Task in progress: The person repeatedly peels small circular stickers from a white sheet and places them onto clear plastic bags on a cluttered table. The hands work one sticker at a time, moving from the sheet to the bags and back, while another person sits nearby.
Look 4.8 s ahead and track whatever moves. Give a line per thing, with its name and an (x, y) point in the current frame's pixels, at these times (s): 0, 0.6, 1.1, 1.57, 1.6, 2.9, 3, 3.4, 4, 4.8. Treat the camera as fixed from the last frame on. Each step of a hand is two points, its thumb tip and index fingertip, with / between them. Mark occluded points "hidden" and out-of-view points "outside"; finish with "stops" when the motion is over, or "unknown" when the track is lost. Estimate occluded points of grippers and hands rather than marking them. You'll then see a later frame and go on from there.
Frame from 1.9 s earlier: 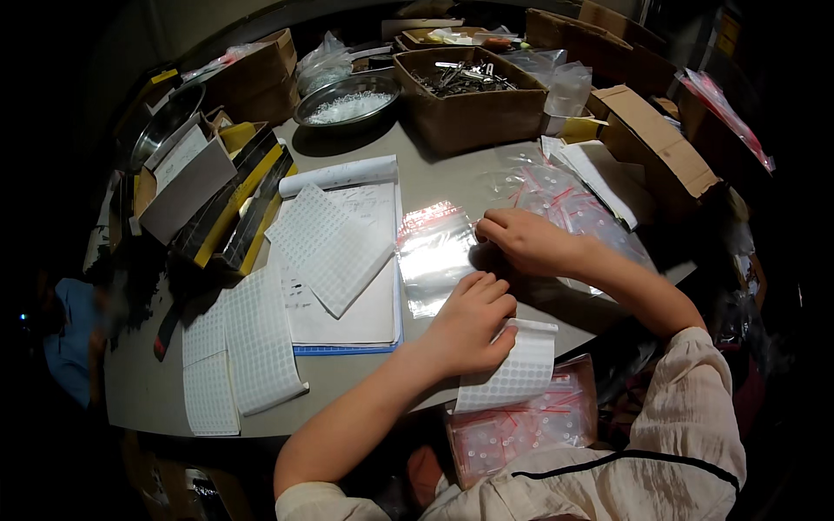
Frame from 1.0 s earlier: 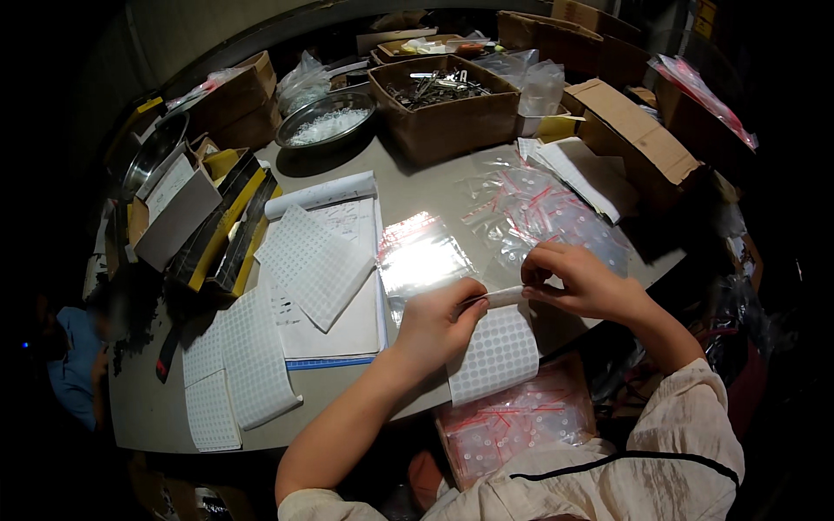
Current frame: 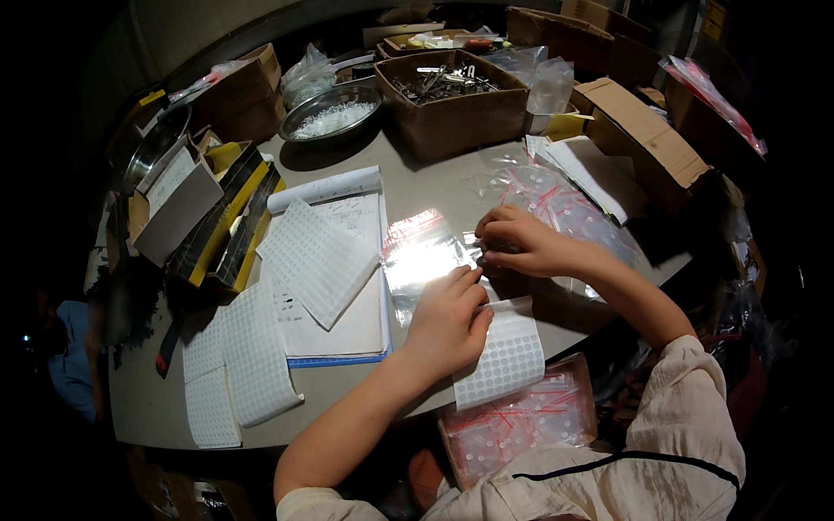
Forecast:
white sheet of round stickers: (500, 353) (504, 356) (504, 375) (516, 369) (515, 370) (528, 394) (528, 393) (520, 398) (492, 393) (510, 373)
clear zip bag with red seal: (469, 254) (514, 264) (546, 258) (560, 262) (560, 262) (560, 262) (560, 262) (560, 262) hidden hidden
clear zip bag with red seal: hidden hidden (513, 299) (502, 297) (502, 297) (502, 297) (502, 297) (502, 297) (502, 297) (459, 261)
left hand: (484, 316)/(480, 304) (486, 322)/(481, 310) (494, 345)/(488, 333) (506, 344)/(514, 325) (510, 344)/(517, 325) (521, 384)/(512, 360) (510, 383)/(505, 369) (499, 383)/(496, 375) (471, 368)/(464, 361) (503, 334)/(493, 321)
right hand: (491, 262)/(492, 250) (516, 293)/(520, 235) (558, 291)/(567, 209) (531, 336)/(521, 335) (533, 337)/(521, 336) (552, 375)/(540, 357) (552, 376)/(539, 360) (539, 371)/(533, 350) (535, 342)/(517, 322) (484, 264)/(482, 249)

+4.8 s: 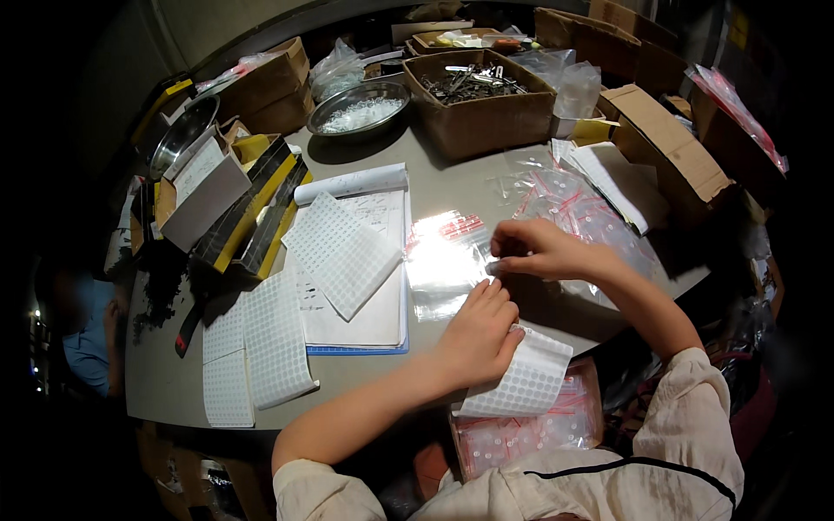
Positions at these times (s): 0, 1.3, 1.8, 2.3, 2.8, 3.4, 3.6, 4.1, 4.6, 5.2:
white sheet of round stickers: (521, 374) (519, 369) (516, 382) (516, 391) (515, 387) (526, 372) (527, 370) (531, 369) (528, 363) (529, 361)
clear zip bag with red seal: (480, 260) (544, 249) (548, 281) (571, 295) (586, 271) (590, 260) hidden hidden hidden hidden
clear zip bag with red seal: hidden (497, 263) (496, 267) (533, 295) (538, 288) (538, 288) (538, 288) (513, 278) (499, 264) (489, 255)
left hand: (517, 334)/(509, 322) (506, 328)/(497, 318) (512, 341)/(504, 330) (503, 358)/(493, 350) (509, 351)/(498, 343) (515, 335)/(517, 323) (516, 330)/(516, 324) (521, 338)/(516, 331) (506, 323)/(504, 312) (508, 324)/(505, 311)
right hand: (504, 265)/(503, 250) (547, 294)/(546, 245) (556, 357)/(534, 315) (557, 340)/(549, 336) (609, 263)/(603, 242) (548, 331)/(546, 320) (555, 337)/(540, 319) (529, 291)/(537, 279) (527, 266)/(528, 251) (490, 241)/(504, 216)

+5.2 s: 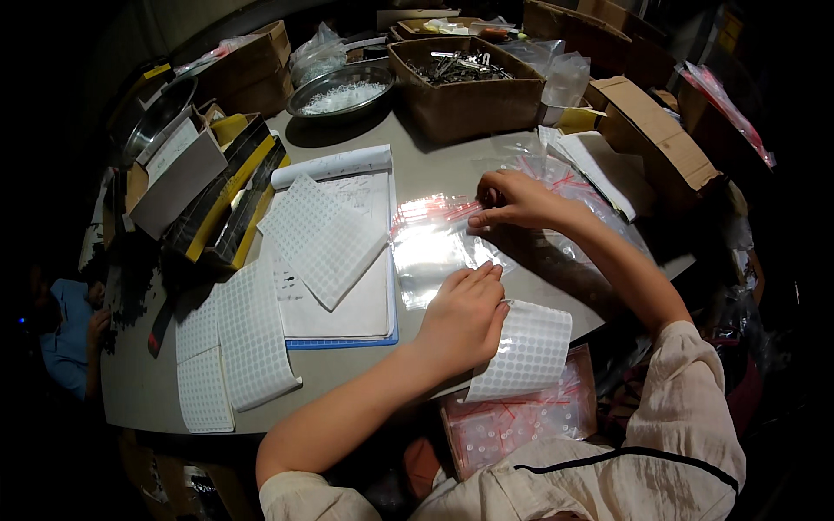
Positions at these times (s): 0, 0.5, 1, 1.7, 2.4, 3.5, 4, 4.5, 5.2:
white sheet of round stickers: (523, 349) (522, 345) (520, 343) (515, 347) (516, 349) (520, 364) (522, 364) stops
clear zip bag with red seal: (476, 241) (472, 234) (549, 203) (561, 203) hidden hidden hidden hidden hidden
clear zip bag with red seal: hidden hidden (499, 237) (499, 237) (503, 234) (522, 273) (542, 264) (517, 260) (519, 274)
left hand: (499, 311)/(496, 297) (498, 305)/(494, 294) (492, 302)/(486, 292) (494, 283)/(491, 291) (488, 302)/(483, 291) (496, 313)/(492, 303) (496, 317)/(499, 308) (498, 319)/(489, 313) (497, 320)/(490, 312)
right hand: (477, 226)/(490, 202) (516, 221)/(483, 202) (564, 199)/(544, 165) (525, 300)/(518, 284) (508, 249)/(511, 224) (518, 256)/(535, 244) (535, 248)/(534, 241) (526, 238)/(525, 230) (548, 229)/(541, 220)

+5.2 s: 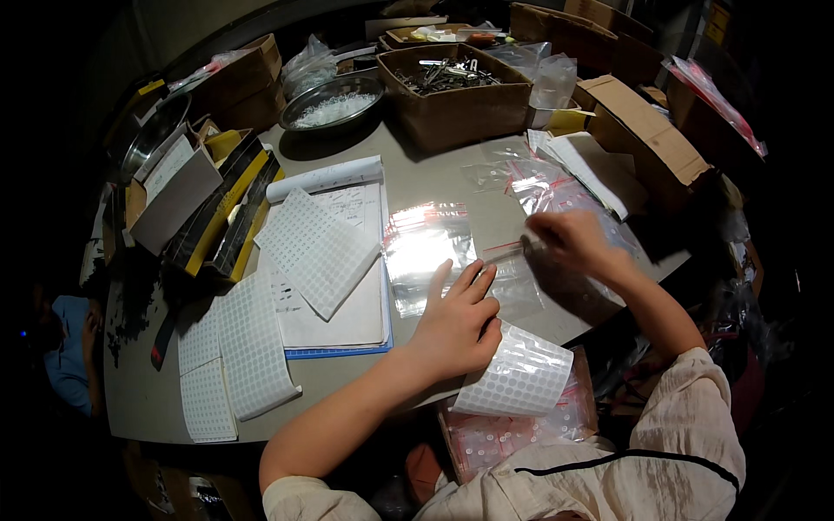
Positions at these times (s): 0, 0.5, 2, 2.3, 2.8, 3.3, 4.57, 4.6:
white sheet of round stickers: (519, 373) (521, 367) (515, 341) (516, 341) (517, 348) (507, 325) (484, 334) (481, 334)
clear zip bag with red seal: (440, 247) (440, 247) (454, 239) (465, 231) (486, 204) (493, 197) hidden hidden
left hand: (491, 324)/(484, 317) (497, 320)/(494, 311) (481, 295)/(479, 292) (483, 295)/(481, 292) (488, 299)/(485, 299) (465, 271)/(462, 270) (474, 278)/(476, 277) (476, 280)/(476, 277)
right hand: (540, 232)/(532, 223) (504, 276)/(498, 256) (453, 227)/(465, 198) (465, 222)/(465, 214) (538, 215)/(498, 188) (535, 272)/(531, 260) (540, 305)/(530, 293) (538, 297)/(530, 283)

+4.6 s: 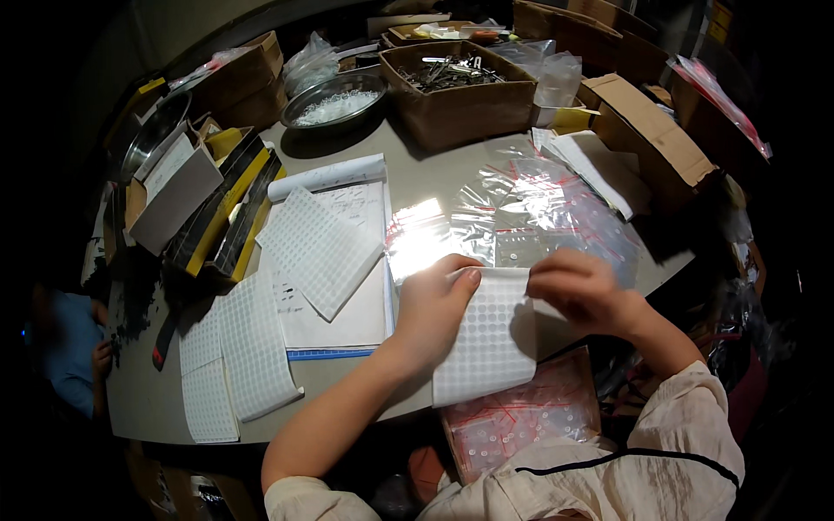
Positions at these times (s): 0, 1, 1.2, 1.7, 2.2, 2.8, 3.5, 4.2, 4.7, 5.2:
white sheet of round stickers: (485, 335) (501, 361) (502, 362) (496, 353) (504, 365) (501, 363) (498, 363) (484, 325) (485, 315) (474, 305)
clear zip bag with red seal: (474, 240) (474, 240) (485, 248) (498, 227) hidden hidden hidden hidden hidden hidden
clear zip bag with red seal: hidden (424, 248) (424, 248) (424, 248) (423, 257) (444, 251) (448, 244) hidden hidden hidden
left hand: (480, 280)/(480, 276) (493, 314)/(489, 301) (494, 316)/(491, 305) (487, 309)/(479, 295) (503, 319)/(495, 315) (502, 318)/(497, 307) (493, 317)/(487, 311) (471, 271)/(466, 260) (457, 255)/(448, 236) (446, 252)/(446, 249)
right hand: (542, 297)/(534, 283) (518, 244)/(528, 211) (496, 247)/(497, 226) (507, 235)/(519, 212) (456, 250)/(447, 236) (471, 229)/(475, 219) (484, 228)/(470, 217) (479, 247)/(470, 270) (478, 255)/(468, 228) (476, 259)/(476, 251)

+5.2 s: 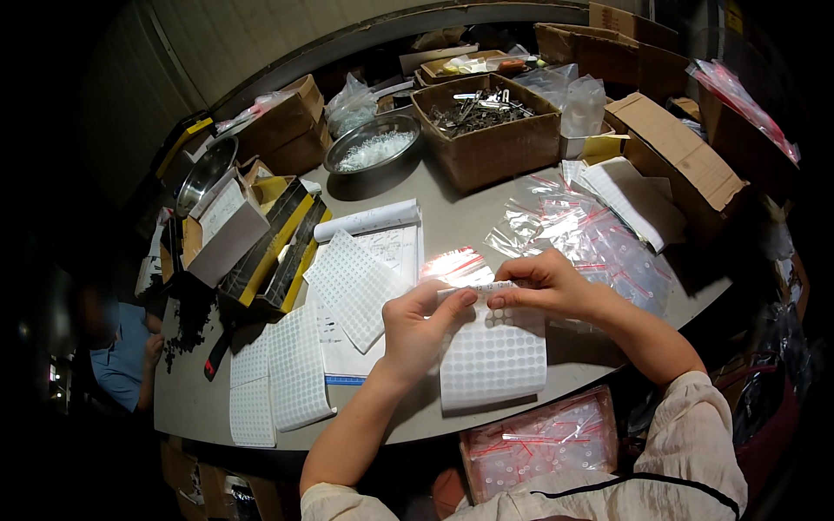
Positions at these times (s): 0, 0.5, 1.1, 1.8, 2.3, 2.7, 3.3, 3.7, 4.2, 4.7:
white sheet of round stickers: (493, 345) (489, 348) (492, 353) (545, 384) (547, 376) (544, 374) (544, 373) (545, 375) (524, 362) (521, 362)
clear zip bag with red seal: (456, 268) (456, 268) (456, 268) (487, 291) (491, 289) (507, 287) (542, 236) (543, 223) hidden hidden
clear zip bag with red seal: hidden hidden hidden hidden hidden hidden (509, 290) (506, 289) (536, 243) (528, 228)
left hand: (467, 296)/(469, 293) (468, 299)/(469, 295) (476, 307)/(469, 298) (523, 362)/(522, 330) (517, 357)/(518, 333) (503, 351)/(494, 352) (503, 352)/(498, 344) (506, 350)/(498, 345) (492, 327)/(484, 317) (481, 312)/(482, 306)
right hand: (496, 302)/(499, 294) (505, 305)/(494, 276) (506, 271)/(509, 261) (500, 285)/(517, 266) (510, 276)/(511, 264) (521, 264)/(530, 262) (543, 226)/(553, 216) (512, 288)/(511, 272) (537, 251)/(540, 231) (509, 309)/(494, 298)

